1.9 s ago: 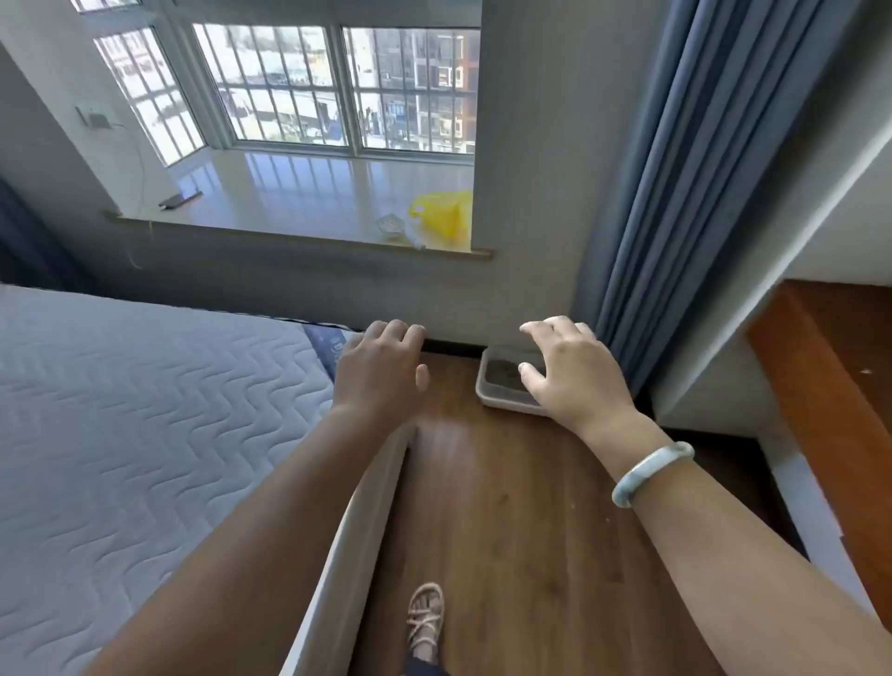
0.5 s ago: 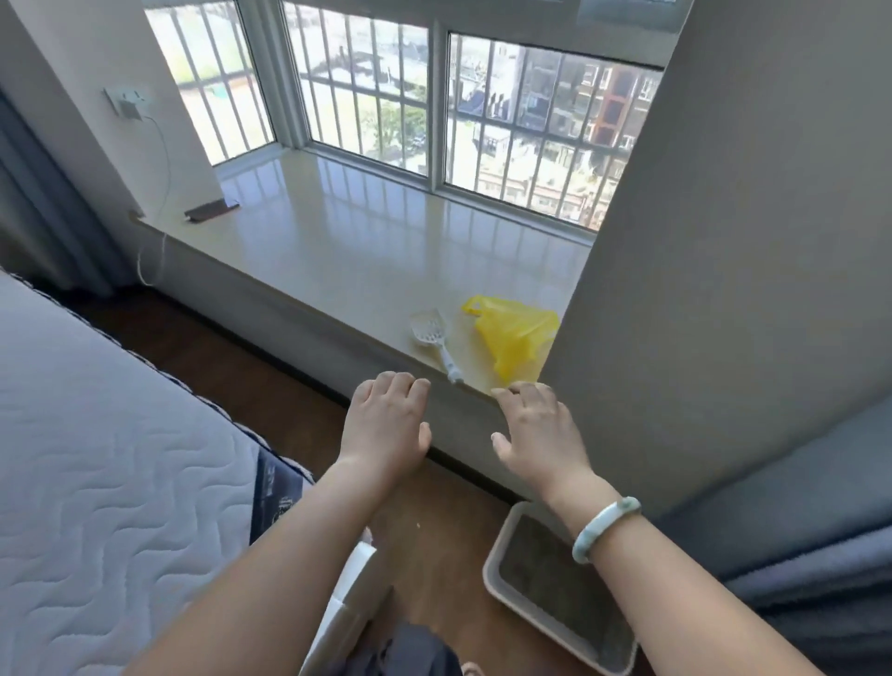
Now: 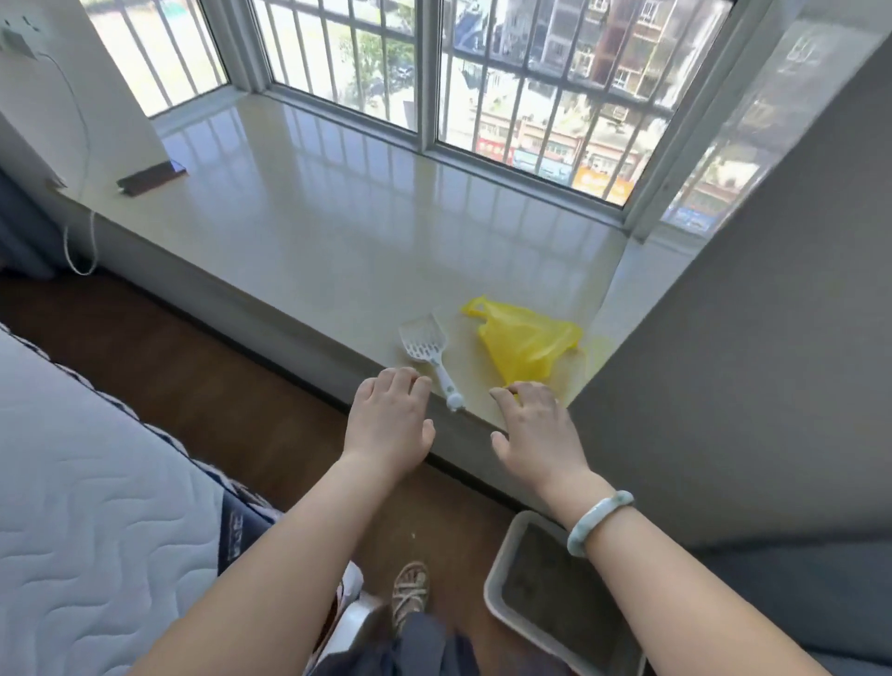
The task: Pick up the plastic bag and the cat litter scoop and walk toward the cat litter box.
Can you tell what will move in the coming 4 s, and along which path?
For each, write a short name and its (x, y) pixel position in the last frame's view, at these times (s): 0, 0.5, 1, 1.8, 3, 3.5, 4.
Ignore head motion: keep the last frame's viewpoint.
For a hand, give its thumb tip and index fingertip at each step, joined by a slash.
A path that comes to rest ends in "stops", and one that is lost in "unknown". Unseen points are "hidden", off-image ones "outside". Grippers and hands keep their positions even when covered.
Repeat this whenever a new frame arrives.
white slotted litter scoop: (431, 353) (431, 353) (431, 353) (484, 305) (523, 273) (492, 328) (588, 532)
yellow plastic bag: (523, 340) (523, 340) (523, 340) (523, 340) (500, 341) (484, 407) (544, 625)
left hand: (432, 410)/(428, 369) (427, 355)/(422, 331) (423, 394)/(416, 373) (454, 348)/(450, 320) (515, 325)/(493, 312) (504, 399)/(480, 363) (572, 644)/(535, 577)
right hand: (493, 423)/(492, 384) (478, 373)/(479, 346) (431, 399)/(447, 375) (488, 337)/(494, 329) (519, 311)/(531, 297) (499, 383)/(509, 364) (607, 626)/(617, 600)

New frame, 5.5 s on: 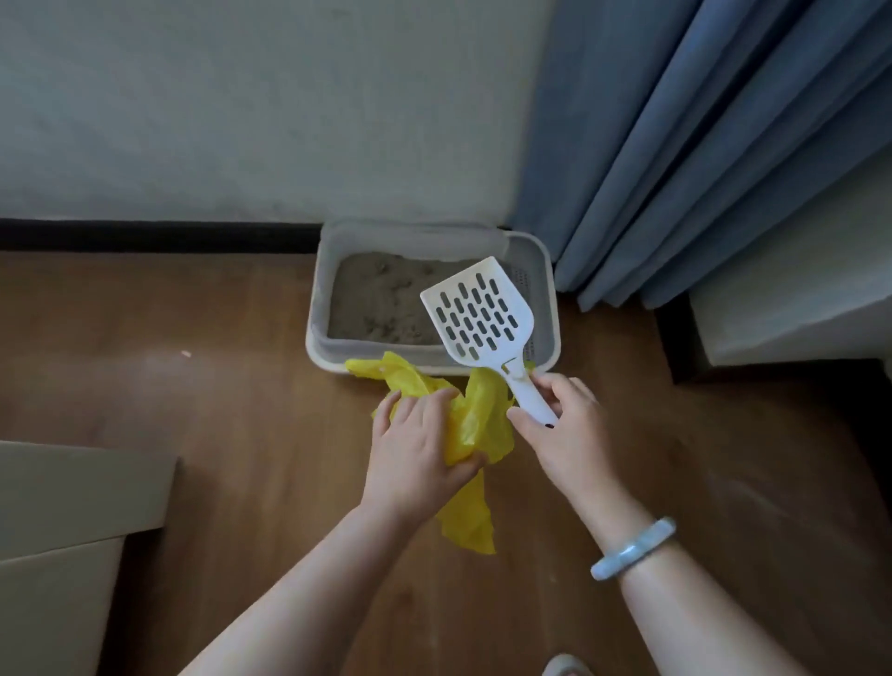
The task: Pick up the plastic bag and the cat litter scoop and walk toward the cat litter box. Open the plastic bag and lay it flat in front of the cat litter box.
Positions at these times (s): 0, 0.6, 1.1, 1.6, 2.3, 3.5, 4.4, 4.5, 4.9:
white slotted litter scoop: (492, 336) (448, 308) (448, 287) (437, 306) stops
yellow plastic bag: (457, 432) (449, 420) (454, 412) (445, 428) (432, 470) (449, 474) (462, 452) stops
left hand: (487, 457)/(453, 396) (469, 440)/(449, 380) (476, 443)/(453, 381) (468, 453)/(449, 390) (441, 481)/(443, 430) (451, 450)/(447, 446) (431, 454)/(440, 425) (427, 466)/(443, 421) (426, 467)/(446, 418)
right hand: (509, 409)/(519, 379) (468, 360)/(476, 337) (465, 319)/(479, 288) (467, 380)/(466, 361) (482, 446)/(470, 444) (473, 456)/(466, 403) (463, 473)/(487, 405) (463, 480)/(475, 405) (466, 469)/(464, 412)

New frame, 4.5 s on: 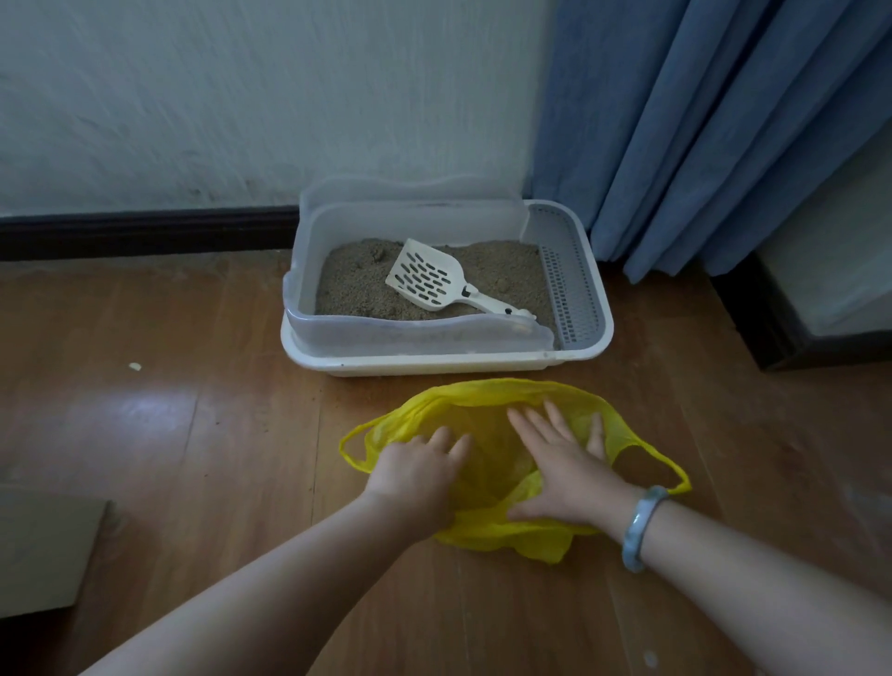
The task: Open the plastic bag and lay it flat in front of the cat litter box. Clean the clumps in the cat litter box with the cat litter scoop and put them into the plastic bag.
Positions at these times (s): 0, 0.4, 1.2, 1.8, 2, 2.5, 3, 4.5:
yellow plastic bag: (492, 464) (484, 474) (474, 472) (470, 471) (473, 472) (463, 472) stops
left hand: (450, 492)/(467, 428) (448, 495)/(471, 426) (436, 449)/(431, 456) (427, 479)/(424, 449) (441, 496)/(438, 429) (460, 472)/(443, 416) (439, 369)/(425, 320) (363, 274)/(333, 244)
right hand: (502, 509)/(508, 403) (504, 495)/(494, 415) (494, 480)/(478, 422) (496, 470)/(486, 398) (491, 483)/(485, 398) (512, 476)/(528, 395) (491, 393)/(497, 338) (467, 306)/(471, 290)

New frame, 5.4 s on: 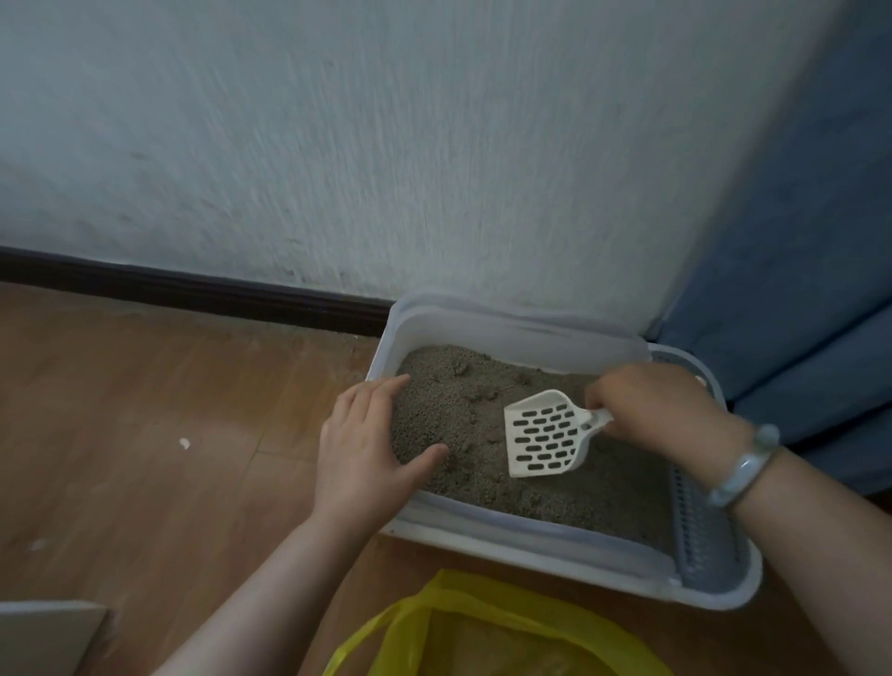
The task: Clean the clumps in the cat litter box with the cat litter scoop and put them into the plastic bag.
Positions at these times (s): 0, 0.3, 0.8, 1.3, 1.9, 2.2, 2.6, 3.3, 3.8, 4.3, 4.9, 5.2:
white slotted litter scoop: (569, 428) (501, 445) (468, 448) (505, 408) (509, 419) (512, 423) (513, 442) (538, 672) (539, 667) outside (536, 557) (545, 434)
left hand: (446, 441)/(406, 372) (446, 440)/(406, 374) (452, 447)/(405, 373) (454, 445)/(406, 375) (456, 447)/(405, 375) (454, 455)/(406, 378) (444, 483)/(399, 396) (415, 498)/(407, 461) (415, 490)/(391, 419) (415, 489)/(379, 408) (427, 474)/(375, 385) (432, 446)/(371, 371)
right hand: (595, 404)/(593, 410) (523, 428)/(523, 427) (495, 465)/(490, 451) (537, 440)/(534, 423) (548, 447)/(547, 430) (550, 457)/(548, 441) (560, 480)/(557, 463) outside/(586, 651) outside/(583, 664) outside (592, 595)/(580, 576) (584, 457)/(579, 462)

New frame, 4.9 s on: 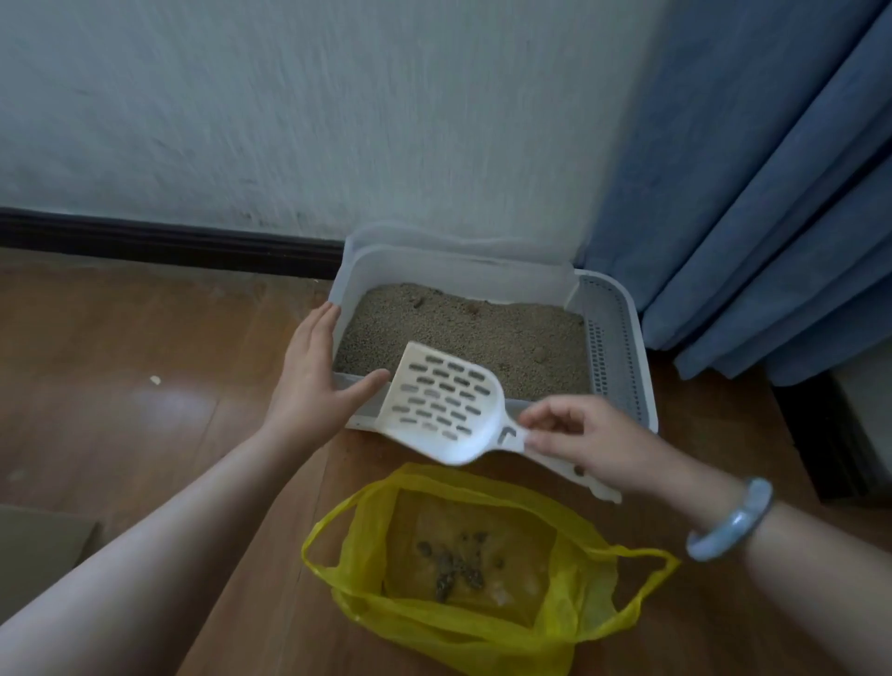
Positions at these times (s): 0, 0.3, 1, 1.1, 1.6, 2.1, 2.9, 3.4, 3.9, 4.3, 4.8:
white slotted litter scoop: (477, 420) (484, 330) (529, 331) (521, 327) (481, 315) (441, 312) (427, 310) (447, 323) (464, 350) (484, 373) (479, 510)
left hand: (385, 367)/(336, 295) (389, 347)/(331, 287) (396, 319)/(346, 258) (393, 316)/(346, 257) (403, 315)/(346, 252) (398, 316)/(345, 255) (402, 308)/(344, 256) (404, 327)/(335, 275) (399, 371)/(328, 297) (376, 378)/(316, 306) (384, 381)/(321, 306)
right hand: (519, 438)/(510, 427) (515, 344)/(512, 349) (550, 337)/(555, 326) (538, 332)/(546, 321) (501, 326)/(499, 312) (460, 331)/(457, 316) (452, 334)/(451, 318) (480, 343)/(477, 326) (500, 379)/(492, 360) (528, 415)/(518, 392) (540, 531)/(523, 505)

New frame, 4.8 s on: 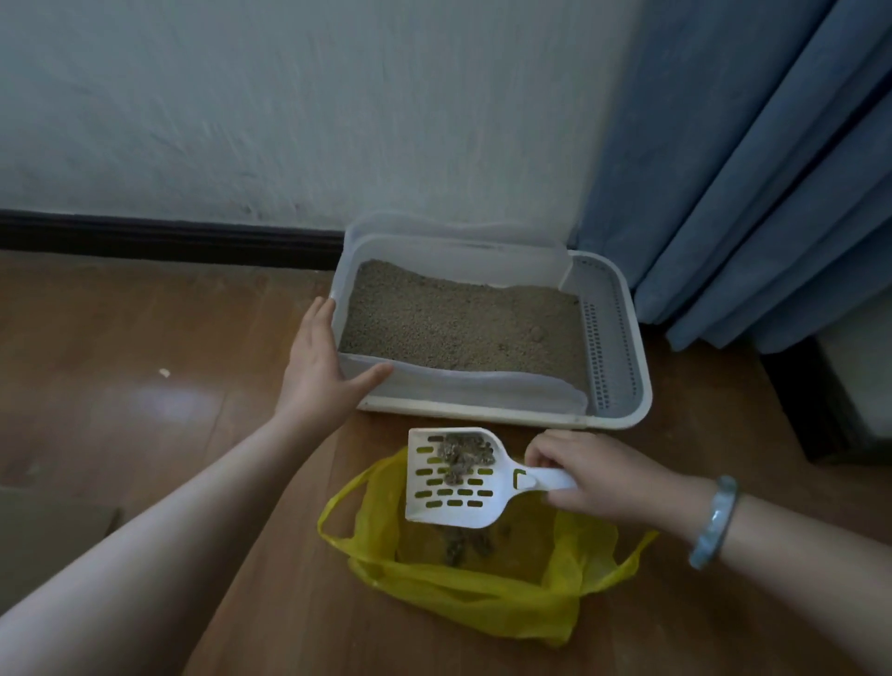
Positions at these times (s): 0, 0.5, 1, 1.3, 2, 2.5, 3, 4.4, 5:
white slotted litter scoop: (485, 478) (487, 499) (492, 504) (490, 503) (500, 343) (496, 317) (499, 332) (467, 362) (409, 366)
left hand: (390, 360)/(326, 290) (388, 359)/(324, 291) (389, 358)/(323, 289) (389, 359)/(322, 290) (394, 357)/(330, 281) (425, 319)/(392, 255) (431, 296)/(425, 240) (406, 289)/(398, 244) (404, 286)/(397, 240)
right hand: (544, 494)/(527, 471) (553, 485)/(535, 484) (556, 483)/(537, 485) (555, 479)/(537, 482) (538, 383)/(534, 365) (526, 344)/(533, 331) (529, 343)/(531, 332) (496, 350)/(489, 346) (440, 368)/(435, 361)

